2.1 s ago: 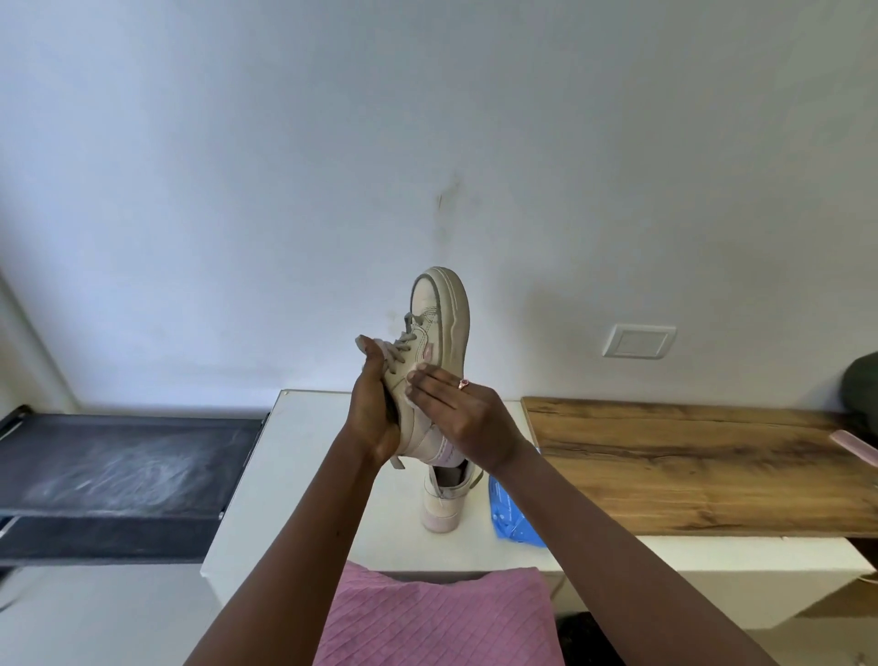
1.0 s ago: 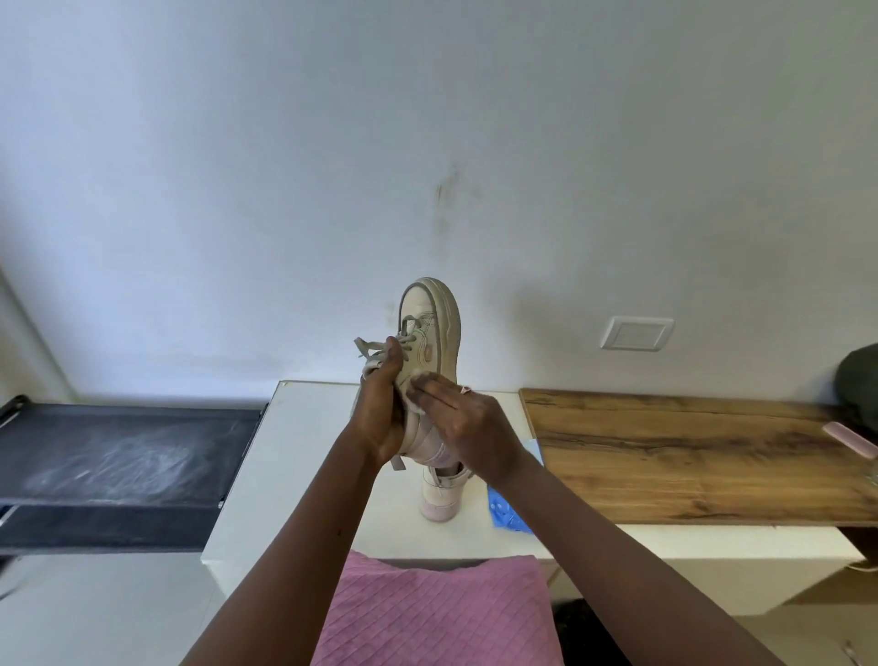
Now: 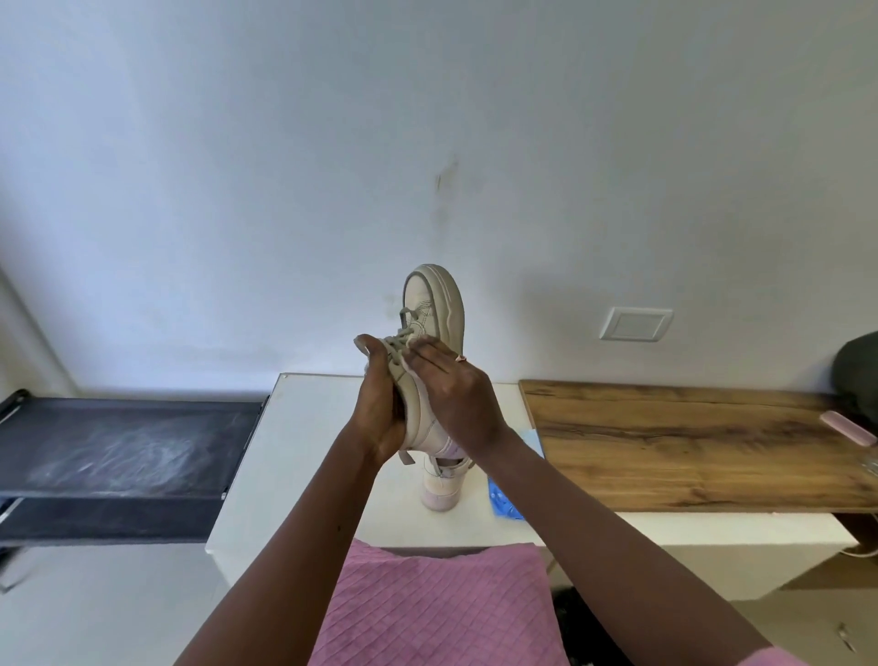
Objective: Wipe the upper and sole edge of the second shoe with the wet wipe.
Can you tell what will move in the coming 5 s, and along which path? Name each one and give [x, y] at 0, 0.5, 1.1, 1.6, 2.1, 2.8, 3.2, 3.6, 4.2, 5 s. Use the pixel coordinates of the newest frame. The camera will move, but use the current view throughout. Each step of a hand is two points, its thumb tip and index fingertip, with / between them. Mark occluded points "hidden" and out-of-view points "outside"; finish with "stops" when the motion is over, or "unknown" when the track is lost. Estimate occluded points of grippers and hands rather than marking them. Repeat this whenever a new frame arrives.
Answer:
beige and pink sneaker: [425, 354] [441, 378] [434, 365] [448, 374] [449, 369] [449, 368] [448, 366] [457, 377] [440, 377] [437, 384]
white wet wipe: [409, 345] [433, 322] [400, 392] [456, 292] [465, 307] [468, 312] [469, 289] [484, 279] [454, 359] [442, 381]
left hand: [369, 330]/[443, 344] [388, 339]/[446, 349] [379, 339]/[437, 359] [410, 338]/[445, 345] [436, 338]/[454, 344] [426, 341]/[446, 340] [425, 340]/[447, 337] [428, 349]/[451, 349] [407, 352]/[433, 358] [406, 354]/[450, 364]
right hand: [417, 368]/[407, 353] [444, 329]/[433, 329] [408, 408]/[401, 394] [478, 308]/[457, 299] [479, 328]/[464, 325] [479, 334]/[465, 313] [483, 317]/[470, 298] [502, 291]/[482, 271] [463, 362]/[450, 352] [451, 385]/[440, 375]

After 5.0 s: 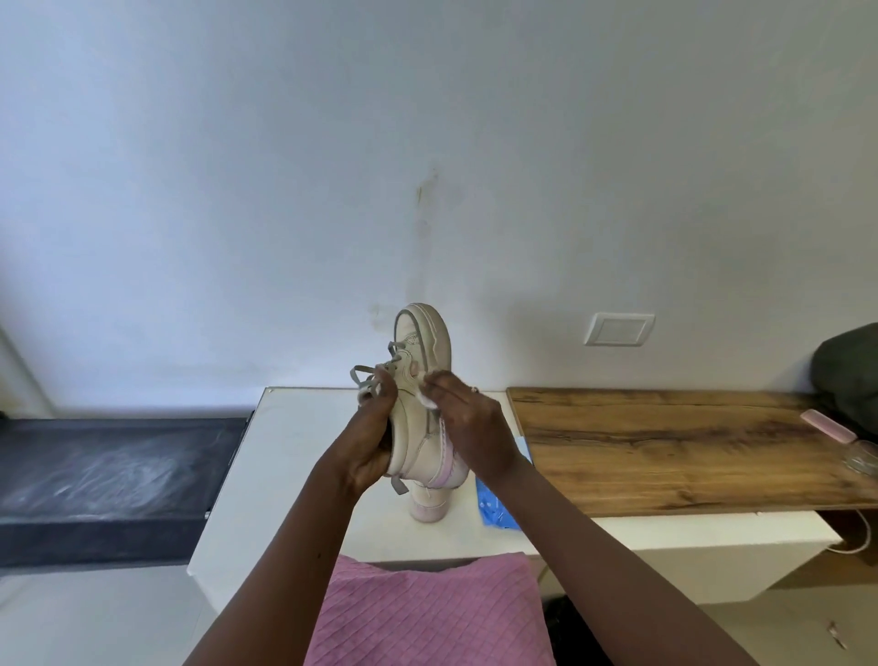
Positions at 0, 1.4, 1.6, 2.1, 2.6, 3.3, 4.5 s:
beige and pink sneaker: [418, 395] [409, 396] [405, 393] [402, 372] [409, 368] [396, 358] [399, 402]
white wet wipe: [424, 393] [387, 430] [407, 420] [412, 376] [421, 352] [421, 367] [397, 397]
left hand: [386, 367]/[432, 375] [377, 370]/[424, 383] [374, 373]/[411, 376] [385, 368]/[412, 363] [390, 363]/[417, 359] [373, 357]/[399, 350] [374, 378]/[432, 392]
right hand: [432, 396]/[421, 386] [406, 433]/[389, 428] [422, 419]/[405, 419] [427, 385]/[413, 379] [426, 356]/[424, 348] [434, 366]/[420, 363] [413, 412]/[401, 399]

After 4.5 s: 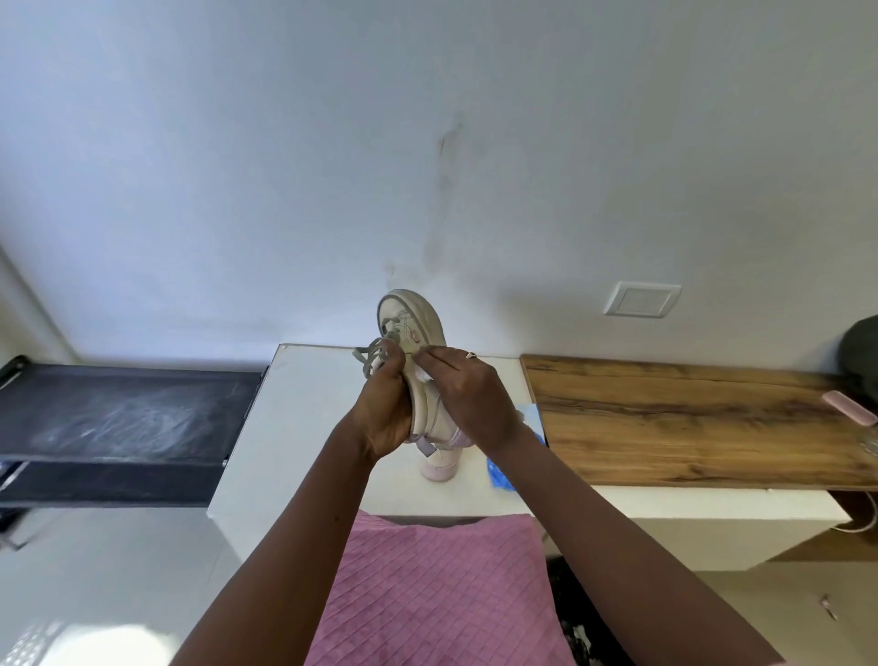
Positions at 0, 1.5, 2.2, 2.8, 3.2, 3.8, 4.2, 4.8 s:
beige and pink sneaker: [416, 363] [410, 363] [404, 351] [409, 349] [391, 340] [425, 315] [451, 316] [408, 326]
white wet wipe: [414, 357] [409, 394] [429, 357] [419, 383] [421, 340] [442, 290] [454, 229] [434, 322]
left hand: [391, 337]/[450, 354] [401, 340]/[417, 349] [426, 411]/[451, 356] [447, 370]/[462, 353] [420, 391]/[438, 336] [431, 417]/[445, 387] [436, 410]/[459, 390] [424, 396]/[446, 341]
right hand: [430, 372]/[418, 359] [426, 400]/[416, 387] [449, 356]/[429, 356] [443, 365]/[418, 363] [452, 354]/[424, 346] [452, 279]/[440, 291] [463, 227]/[450, 236] [450, 326]/[433, 323]

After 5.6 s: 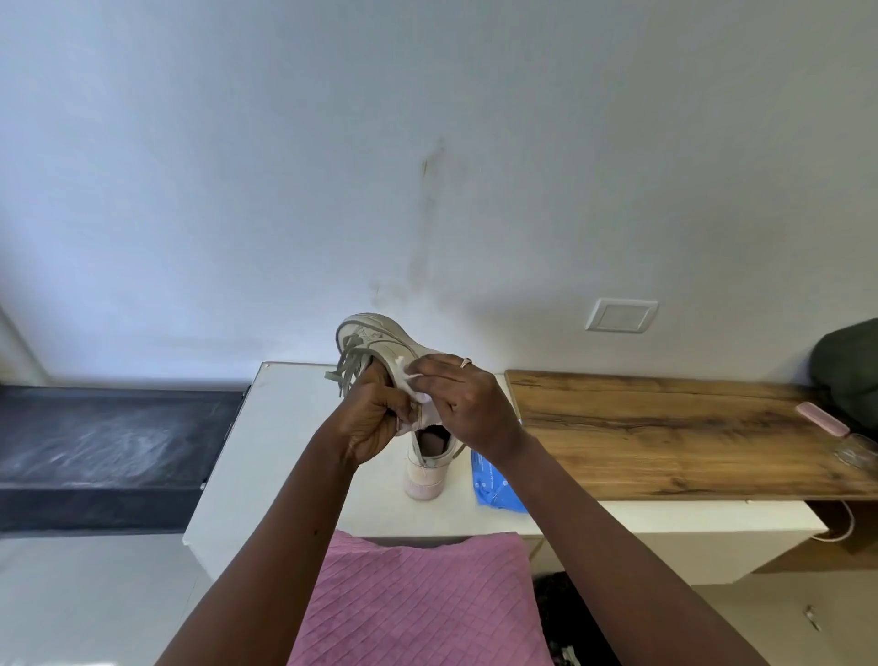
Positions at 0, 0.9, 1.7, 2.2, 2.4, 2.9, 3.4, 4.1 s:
beige and pink sneaker: [388, 354] [382, 355] [382, 355] [390, 357] [376, 357] [409, 375] [397, 387] [409, 380]
white wet wipe: [409, 379] [409, 373] [420, 346] [409, 340] [390, 363] [380, 369] [403, 365] [428, 351]
left hand: [416, 425]/[427, 367] [393, 409]/[424, 351] [391, 402]/[404, 339] [390, 405]/[412, 344] [393, 400]/[419, 351] [396, 360]/[416, 358] [381, 343]/[429, 363] [425, 360]/[450, 371]
right hand: [429, 372]/[413, 378] [423, 372]/[412, 376] [433, 340]/[425, 349] [428, 334]/[411, 344] [408, 360]/[393, 367] [393, 375]/[385, 378] [418, 375]/[402, 375] [431, 341]/[426, 344]

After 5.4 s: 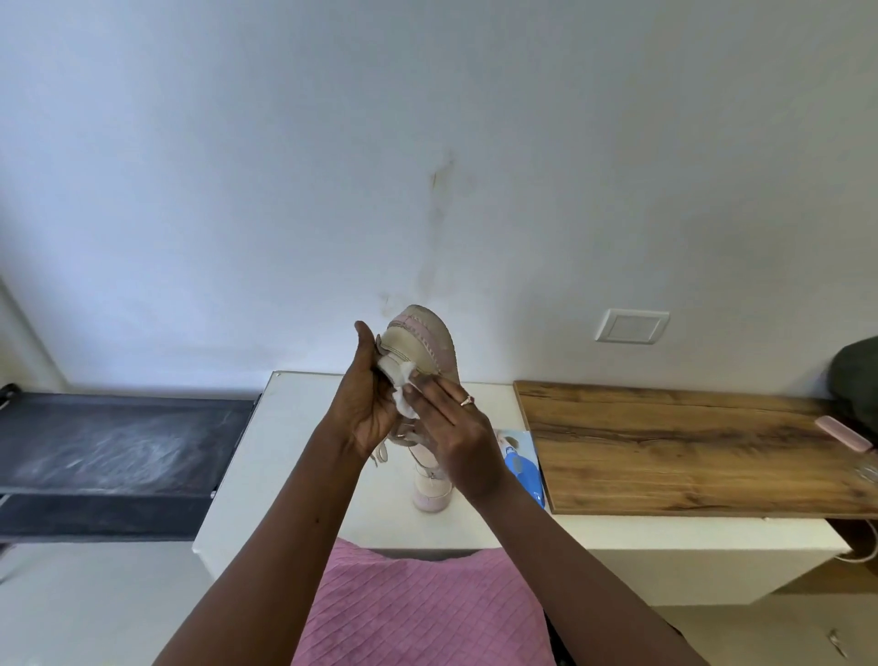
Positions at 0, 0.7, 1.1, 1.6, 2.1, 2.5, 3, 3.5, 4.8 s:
beige and pink sneaker: [418, 364] [417, 368] [423, 370] [415, 391] [419, 391] [416, 386] [413, 397] [418, 404] [426, 428]
white wet wipe: [401, 383] [413, 393] [403, 395] [405, 349] [431, 343] [436, 345] [427, 358] [426, 352] [400, 448]
left hand: [371, 323]/[432, 342] [375, 335]/[402, 335] [356, 332]/[401, 336] [362, 333]/[435, 348] [408, 347]/[456, 364] [397, 344]/[446, 356] [430, 362]/[457, 374] [374, 352]/[442, 349] [337, 426]/[390, 411]
right hand: [415, 400]/[415, 377] [421, 395]/[417, 384] [417, 408]/[408, 385] [414, 357]/[409, 350] [449, 340]/[440, 340] [447, 361]/[433, 348] [444, 354]/[424, 355] [440, 364]/[429, 348] [410, 455]/[401, 442]

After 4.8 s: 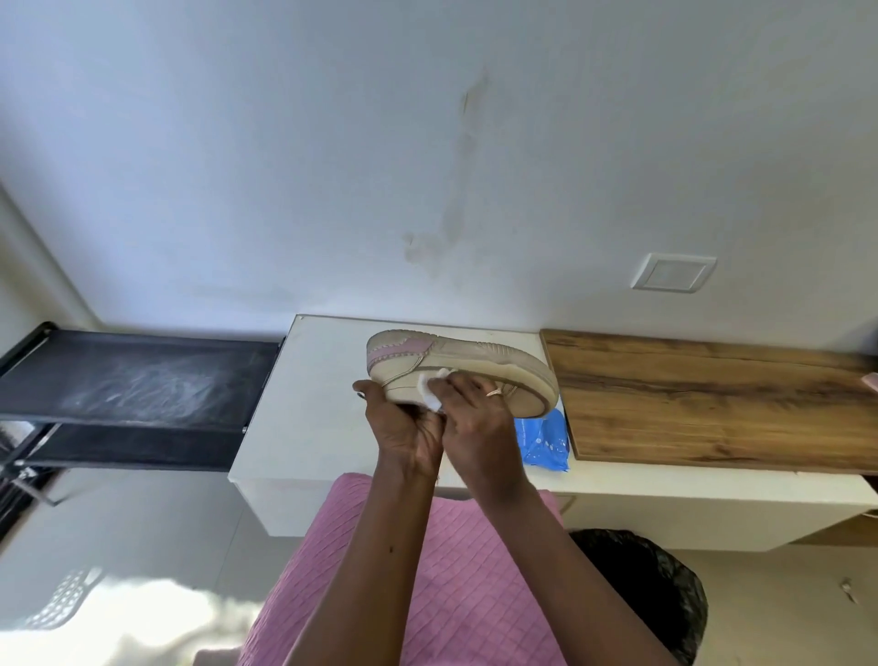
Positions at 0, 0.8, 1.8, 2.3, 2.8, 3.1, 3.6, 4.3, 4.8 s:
beige and pink sneaker: [457, 368] [436, 360] [414, 366] [430, 344] [427, 341] [423, 342] [422, 344] [427, 348] [431, 344]
white wet wipe: [431, 387] [409, 366] [397, 326] [434, 267] [452, 311] [426, 300] [462, 322] [454, 326] [398, 340]
left hand: [364, 364]/[420, 350] [345, 361]/[405, 349] [386, 336]/[428, 326] [394, 325]/[438, 305] [389, 316]/[442, 301] [409, 316]/[440, 302] [360, 316]/[416, 307] [375, 322]/[399, 308] [376, 330]/[409, 330]
right hand: [441, 394]/[432, 381] [424, 370]/[405, 367] [384, 334]/[410, 344] [454, 293]/[433, 286] [471, 315]/[455, 299] [415, 306]/[424, 291] [474, 348]/[458, 317] [479, 341]/[460, 320] [410, 364]/[393, 345]

